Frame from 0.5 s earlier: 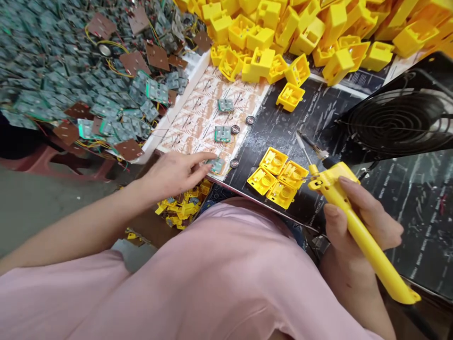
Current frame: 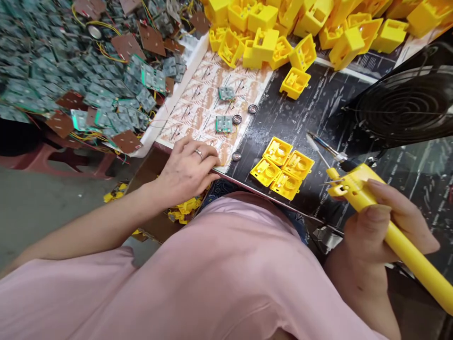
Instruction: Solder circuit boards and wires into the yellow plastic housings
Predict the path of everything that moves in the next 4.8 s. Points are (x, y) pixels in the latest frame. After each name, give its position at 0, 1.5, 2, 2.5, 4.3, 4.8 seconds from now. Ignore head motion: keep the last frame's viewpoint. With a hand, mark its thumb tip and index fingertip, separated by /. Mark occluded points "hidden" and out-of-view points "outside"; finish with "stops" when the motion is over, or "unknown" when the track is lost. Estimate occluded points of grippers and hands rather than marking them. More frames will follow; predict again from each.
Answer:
yellow soldering iron: (382, 217) (325, 256) (326, 261) (357, 257) hidden hidden
left hand: (218, 168)/(216, 167) (251, 162)/(248, 165) (254, 163)/(248, 166) (253, 163)/(246, 167) (253, 162)/(251, 163) unknown
right hand: (368, 206)/(381, 183) (293, 228)/(307, 231) (297, 228)/(306, 239) (315, 228)/(344, 212) unknown

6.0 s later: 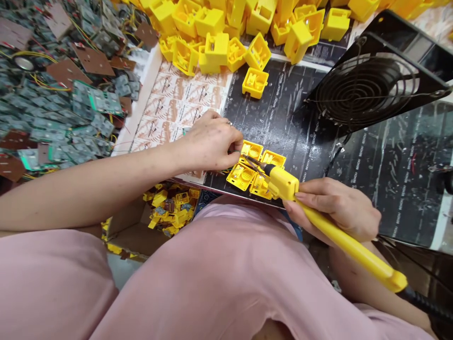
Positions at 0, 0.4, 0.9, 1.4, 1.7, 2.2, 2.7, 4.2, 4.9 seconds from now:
yellow soldering iron: (315, 217) (315, 218) (336, 220) (329, 210) (319, 210) (336, 215) (328, 212) (290, 175) (393, 232)
small green circuit board with wires: (187, 131) (187, 131) (187, 131) (187, 131) (187, 131) (187, 131) (187, 131) (190, 116) hidden
left hand: (234, 151)/(231, 155) (235, 152)/(232, 154) (235, 150)/(230, 153) (236, 142)/(237, 144) (238, 141)/(236, 143) (237, 142)/(237, 143) (238, 141)/(236, 143) (216, 140)/(226, 127) (245, 150)/(238, 155)
right hand: (280, 197)/(297, 207) (281, 198)/(294, 207) (296, 197)/(307, 199) (292, 192)/(308, 178) (288, 188)/(301, 197) (295, 189)/(310, 199) (287, 188)/(304, 199) (263, 180)/(270, 167) (377, 235)/(381, 189)

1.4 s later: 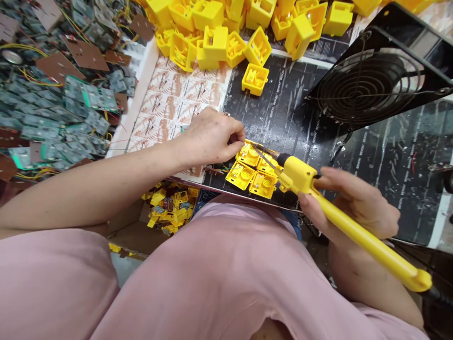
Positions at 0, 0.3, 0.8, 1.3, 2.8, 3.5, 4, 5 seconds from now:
yellow soldering iron: (329, 210) (319, 210) (337, 215) (328, 212) (290, 175) (393, 232) (334, 238) (348, 231)
small green circuit board with wires: (185, 129) (185, 129) (185, 129) (185, 129) (187, 114) hidden hidden hidden
left hand: (235, 141)/(236, 143) (237, 139)/(235, 142) (236, 140)/(236, 142) (237, 139)/(235, 141) (215, 139)/(225, 125) (244, 149)/(237, 154) (242, 157)/(234, 162) (247, 147)/(243, 152)
right hand: (292, 191)/(308, 178) (287, 188)/(301, 197) (295, 189)/(310, 199) (287, 188)/(304, 199) (262, 179)/(269, 166) (378, 235)/(381, 188) (294, 211)/(311, 220) (310, 205)/(333, 201)

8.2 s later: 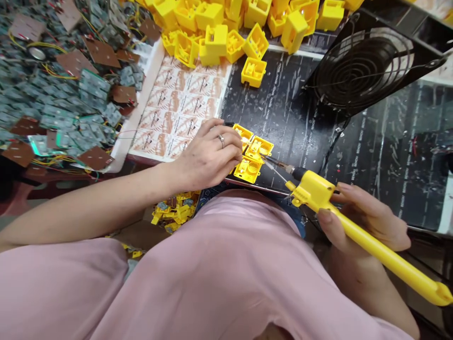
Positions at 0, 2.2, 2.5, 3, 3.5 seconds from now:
yellow soldering iron: (347, 227) hidden (340, 233) (342, 226) (340, 226)
left hand: (233, 157)/(237, 160) (235, 157)/(233, 163) (234, 158)/(232, 163) (235, 157)/(234, 164) (245, 161)/(236, 164)

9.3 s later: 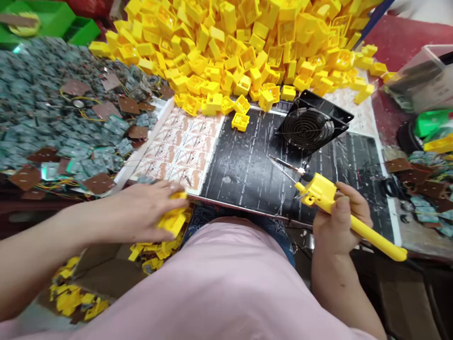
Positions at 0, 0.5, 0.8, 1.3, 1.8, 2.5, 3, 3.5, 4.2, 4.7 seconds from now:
yellow soldering iron: (343, 215) (350, 209) (350, 201) (320, 205) (253, 157) (273, 176) (258, 185) (260, 183) (263, 185) (294, 189)
yellow plastic housing: (240, 122) (240, 122) (237, 151) (234, 182) (234, 182) (234, 182) (238, 184) (238, 183) (238, 186) (247, 183)
yellow plastic housing: (242, 105) (243, 103) (243, 136) (241, 166) (242, 164) (260, 179) (253, 188) (252, 187) (252, 189) (260, 188)
yellow plastic housing: hidden hidden hidden (218, 156) (221, 153) (217, 169) (218, 180) (218, 180) (223, 182) (233, 180)
yellow plastic housing: hidden hidden (207, 127) (203, 150) (199, 174) (199, 170) (199, 167) (200, 171) (212, 184) (217, 177)
left hand: (181, 226)/(189, 208) (246, 104)/(247, 97) (246, 135)/(241, 130) (208, 159)/(221, 151) (225, 159)/(228, 147) (215, 174)/(225, 162) (198, 176)/(201, 155) (191, 164)/(195, 152) (223, 193)/(231, 172) (142, 166)/(142, 159)
right hand: (339, 197)/(338, 187) (344, 190)/(343, 185) (343, 185)/(344, 178) (291, 197)/(287, 185) (237, 167)/(235, 155) (254, 187)/(253, 174) (239, 196)/(241, 181) (241, 196)/(239, 180) (249, 194)/(242, 178) (269, 190)/(268, 177)

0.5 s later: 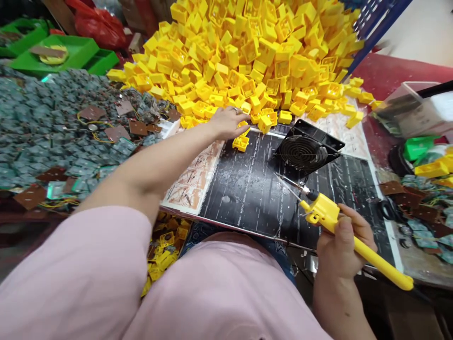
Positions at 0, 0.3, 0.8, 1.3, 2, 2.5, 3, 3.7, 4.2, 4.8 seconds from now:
yellow soldering iron: (347, 234) (346, 226) (317, 230) (252, 176) (271, 196) (257, 204) (259, 202) (261, 206) (292, 212) (303, 214)
yellow plastic housing: (241, 143) (236, 169) (233, 201) (233, 201) (233, 201) (237, 203) (237, 202) (237, 207) (246, 204) (246, 204)
yellow plastic housing: (243, 125) (243, 155) (241, 184) (242, 182) (259, 198) (251, 207) (251, 207) (250, 210) (259, 211) (251, 207)
yellow plastic housing: hidden hidden (218, 175) (221, 172) (217, 188) (218, 199) (218, 199) (222, 201) (232, 199) (232, 199)
yellow plastic housing: hidden (209, 146) (204, 167) (198, 191) (199, 187) (200, 185) (200, 188) (211, 202) (216, 195) (216, 195)
left hand: (246, 126)/(247, 119) (245, 154)/(241, 148) (209, 177)/(221, 169) (224, 177)/(228, 165) (214, 191)/(225, 179) (198, 194)/(201, 172) (192, 182)/(196, 169) (222, 211)/(231, 189) (144, 183)/(144, 176) (183, 154)/(185, 157)
right hand: (340, 215)/(339, 208) (339, 210)/(339, 201) (289, 220)/(285, 208) (237, 185)/(235, 173) (253, 206)/(252, 193) (238, 215)/(240, 200) (240, 214)/(238, 199) (248, 213)/(241, 199) (267, 210)/(266, 201) (299, 216)/(310, 184)

